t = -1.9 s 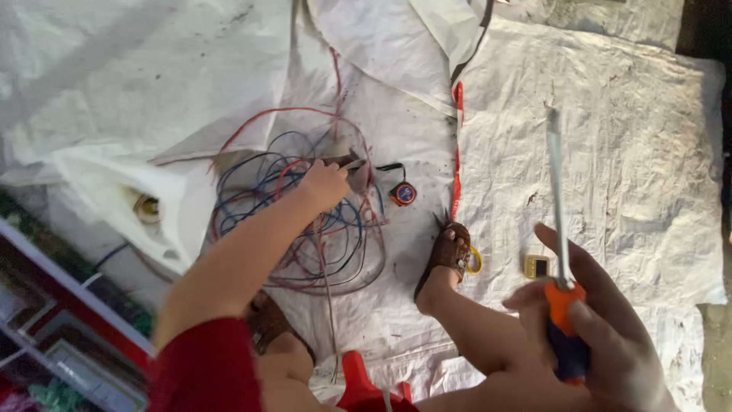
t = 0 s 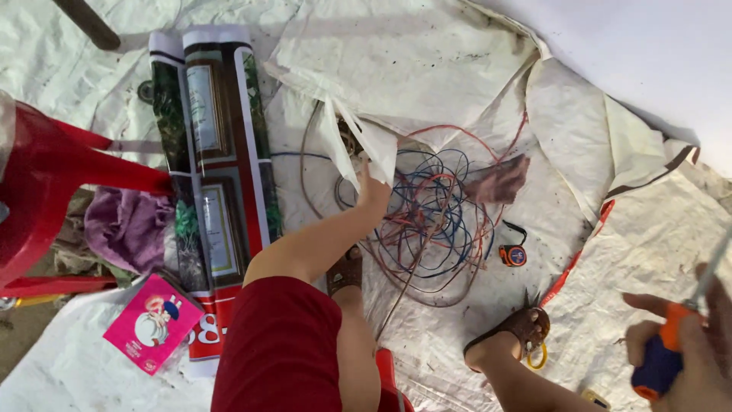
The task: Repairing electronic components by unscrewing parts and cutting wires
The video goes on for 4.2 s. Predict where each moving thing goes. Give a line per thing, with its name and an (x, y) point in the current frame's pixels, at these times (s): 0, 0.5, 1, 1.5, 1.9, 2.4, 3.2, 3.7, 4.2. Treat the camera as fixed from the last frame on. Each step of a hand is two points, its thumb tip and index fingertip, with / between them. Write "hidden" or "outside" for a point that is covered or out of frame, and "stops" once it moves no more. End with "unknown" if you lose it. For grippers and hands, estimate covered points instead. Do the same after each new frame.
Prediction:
orange and blue screwdriver: (694, 298) (643, 279) (668, 300) (641, 292) (572, 286) (433, 213) (403, 219) stops
white plastic bag of parts: (358, 143) (352, 147) (336, 168) (340, 170) (350, 158) (348, 130) (366, 141) (360, 145) (356, 143)
left hand: (372, 194)/(375, 182) (361, 182)/(355, 179) (342, 191)/(336, 176) (382, 168)/(368, 167) (354, 186)/(354, 182) (356, 155)/(337, 161) (341, 169)/(330, 182) (348, 168)/(337, 179) (347, 170)/(335, 179)
right hand: (695, 317)/(708, 269) (633, 313)/(663, 253) (658, 324)/(668, 285) (643, 317)/(645, 280) (561, 296)/(571, 257) (427, 219)/(436, 218) (406, 177)/(401, 167) (372, 158)/(374, 159) (368, 149)/(366, 140)

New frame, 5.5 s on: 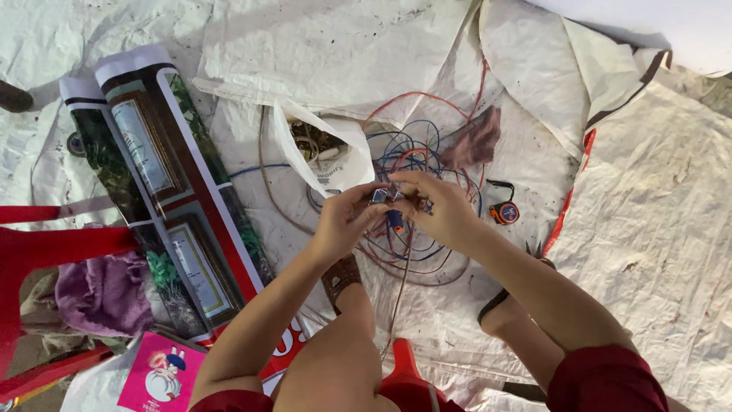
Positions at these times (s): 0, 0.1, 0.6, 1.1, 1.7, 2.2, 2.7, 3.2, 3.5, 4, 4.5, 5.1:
orange and blue screwdriver: (393, 212) (393, 212) (393, 212) (393, 212) (393, 212) (393, 212) (393, 212) (393, 212) (383, 193) (441, 182) outside outside
small shiny metal component: (391, 196) (390, 195) (384, 190) (382, 201) (386, 211) (385, 202) (383, 197) (340, 183) (350, 181) (415, 224) outside (621, 341)
left hand: (384, 208)/(384, 186) (384, 208)/(385, 186) (383, 200)/(378, 171) (378, 209)/(386, 194) (380, 220)/(390, 197) (378, 207)/(386, 201) (368, 194)/(376, 199) (337, 178)/(337, 179) (354, 182)/(353, 174) (413, 237)/(435, 212) outside (648, 406)/(684, 345)
right hand: (397, 202)/(392, 174) (396, 201)/(392, 176) (397, 193)/(397, 168) (394, 208)/(398, 171) (403, 212)/(405, 172) (405, 213)/(407, 170) (405, 204)/(407, 162) (420, 206)/(421, 202) (382, 209)/(386, 197) (414, 188)/(424, 185) outside (615, 328)/(667, 363)

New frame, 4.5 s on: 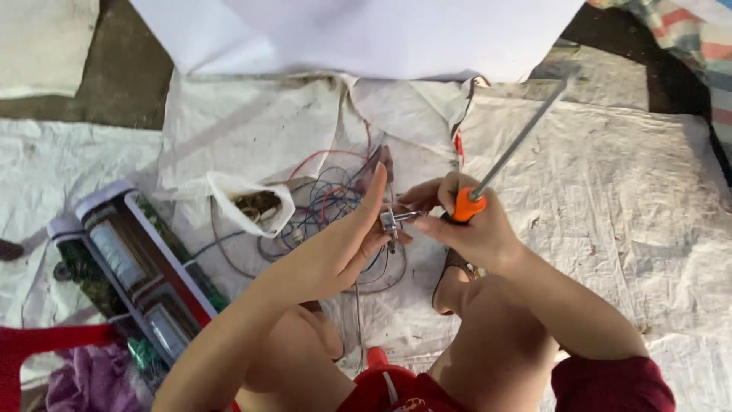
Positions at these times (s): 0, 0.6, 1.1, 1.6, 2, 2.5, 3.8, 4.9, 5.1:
orange and blue screwdriver: (486, 181) (487, 183) (469, 160) (451, 170) (438, 169) (446, 165) (459, 160) (435, 166) (438, 168)
small shiny metal component: (393, 221) (404, 211) (406, 204) (405, 207) (405, 204) (411, 204) (429, 210) (400, 194) (416, 203)
left hand: (378, 242)/(383, 168) (408, 224)/(410, 188) (411, 212)/(416, 186) (412, 214)/(411, 188) (402, 201)/(412, 176) (400, 202)/(412, 186) (376, 189)/(396, 185) (397, 213)/(401, 210) (412, 227)/(411, 217)
right hand: (416, 223)/(455, 214) (418, 216)/(457, 223) (425, 208)/(461, 208) (420, 215)/(459, 215) (423, 213)/(456, 211) (422, 212)/(456, 212) (452, 205)/(478, 202) (437, 209)/(439, 198) (427, 213)/(436, 193)

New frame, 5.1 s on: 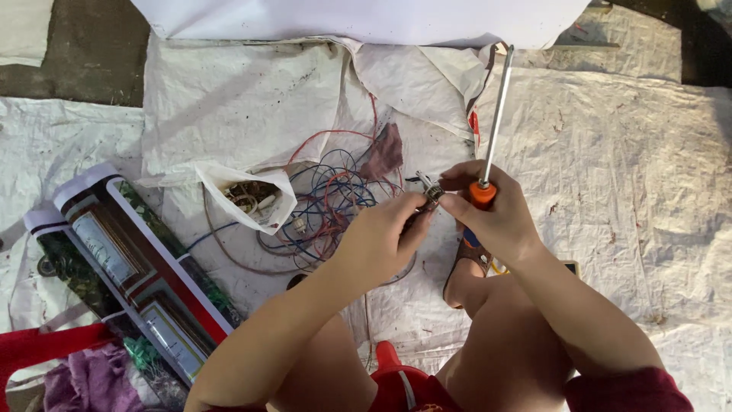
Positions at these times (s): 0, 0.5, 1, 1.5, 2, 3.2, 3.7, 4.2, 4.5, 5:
orange and blue screwdriver: (488, 164) (490, 169) (482, 171) (455, 198) (440, 165) (448, 178) (431, 174) (450, 179) (456, 180) (467, 169)
small shiny metal component: (431, 190) (427, 212) (421, 206) (349, 187) (410, 193) (420, 209) (400, 192) (410, 192) (415, 191) (417, 189)
left hand: (428, 217)/(426, 206) (404, 182)/(418, 214) (415, 179)/(411, 212) (335, 139)/(341, 184) (390, 182)/(397, 200) (413, 213)/(411, 220) (380, 176)/(386, 199) (394, 183)/(405, 181) (398, 188)/(402, 179) (395, 185)/(401, 194)
right hand: (443, 200)/(452, 178) (442, 212)/(446, 189) (430, 213)/(441, 185) (441, 227)/(445, 206) (410, 209)/(416, 185) (417, 229)/(424, 193) (395, 223)/(406, 170) (415, 215)/(421, 171) (424, 214)/(425, 168) (418, 215)/(440, 154)

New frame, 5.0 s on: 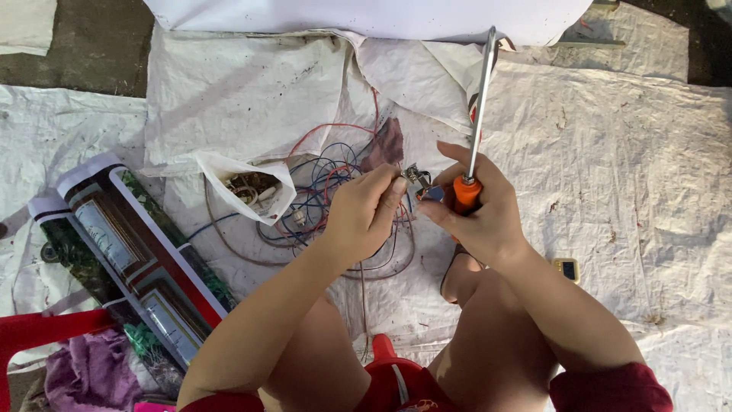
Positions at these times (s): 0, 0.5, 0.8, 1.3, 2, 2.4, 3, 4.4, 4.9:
orange and blue screwdriver: (472, 162) (462, 161) (452, 170) (470, 184) (457, 233) stops
small shiny metal component: (421, 182) (418, 175) (416, 176) (400, 169) (373, 199) (374, 199) (377, 202) (371, 215) (375, 210)
left hand: (399, 178)/(405, 187) (402, 176)/(396, 209) (401, 171)/(402, 208) (380, 171)/(386, 170) (345, 200)/(361, 186) (348, 195)/(362, 187) (355, 203)/(365, 191) (357, 220)/(367, 205) (355, 219)/(365, 205)
right hand: (421, 209)/(445, 147) (431, 183)/(440, 155) (438, 184)/(432, 179) (447, 210)/(457, 184) (460, 251)/(454, 221) (469, 247)/(462, 220) (469, 243)/(463, 220) (474, 246)/(465, 227) (471, 256)/(457, 230)

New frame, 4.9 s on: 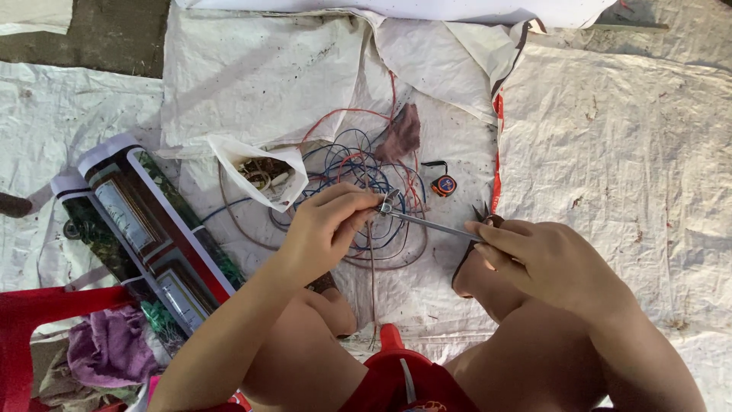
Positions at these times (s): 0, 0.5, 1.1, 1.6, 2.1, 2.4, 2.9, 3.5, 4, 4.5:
orange and blue screwdriver: (474, 237) (464, 241) (469, 232) (468, 238) (469, 236) (469, 233) (463, 241) (450, 244) (459, 227) (464, 228)
small shiny metal component: (387, 205) (381, 205) (384, 185) (384, 199) (383, 196) (380, 191) (386, 198) (374, 188) (370, 182) (368, 186)
left hand: (366, 213)/(377, 200) (365, 203)/(376, 204) (369, 195)/(367, 194) (368, 212)/(372, 177) (369, 210)/(383, 185) (378, 210)/(386, 184) (378, 208)/(390, 187) (368, 191)/(379, 168) (371, 203)/(367, 150) (370, 203)/(376, 157)
right hand: (485, 257)/(471, 228) (477, 249)/(462, 247) (478, 245)/(475, 227) (475, 260)/(463, 227) (476, 252)/(471, 223) (480, 240)/(475, 215) (472, 254)/(458, 238) (453, 258)/(458, 269) (462, 246)/(481, 227) (461, 235)/(492, 224)

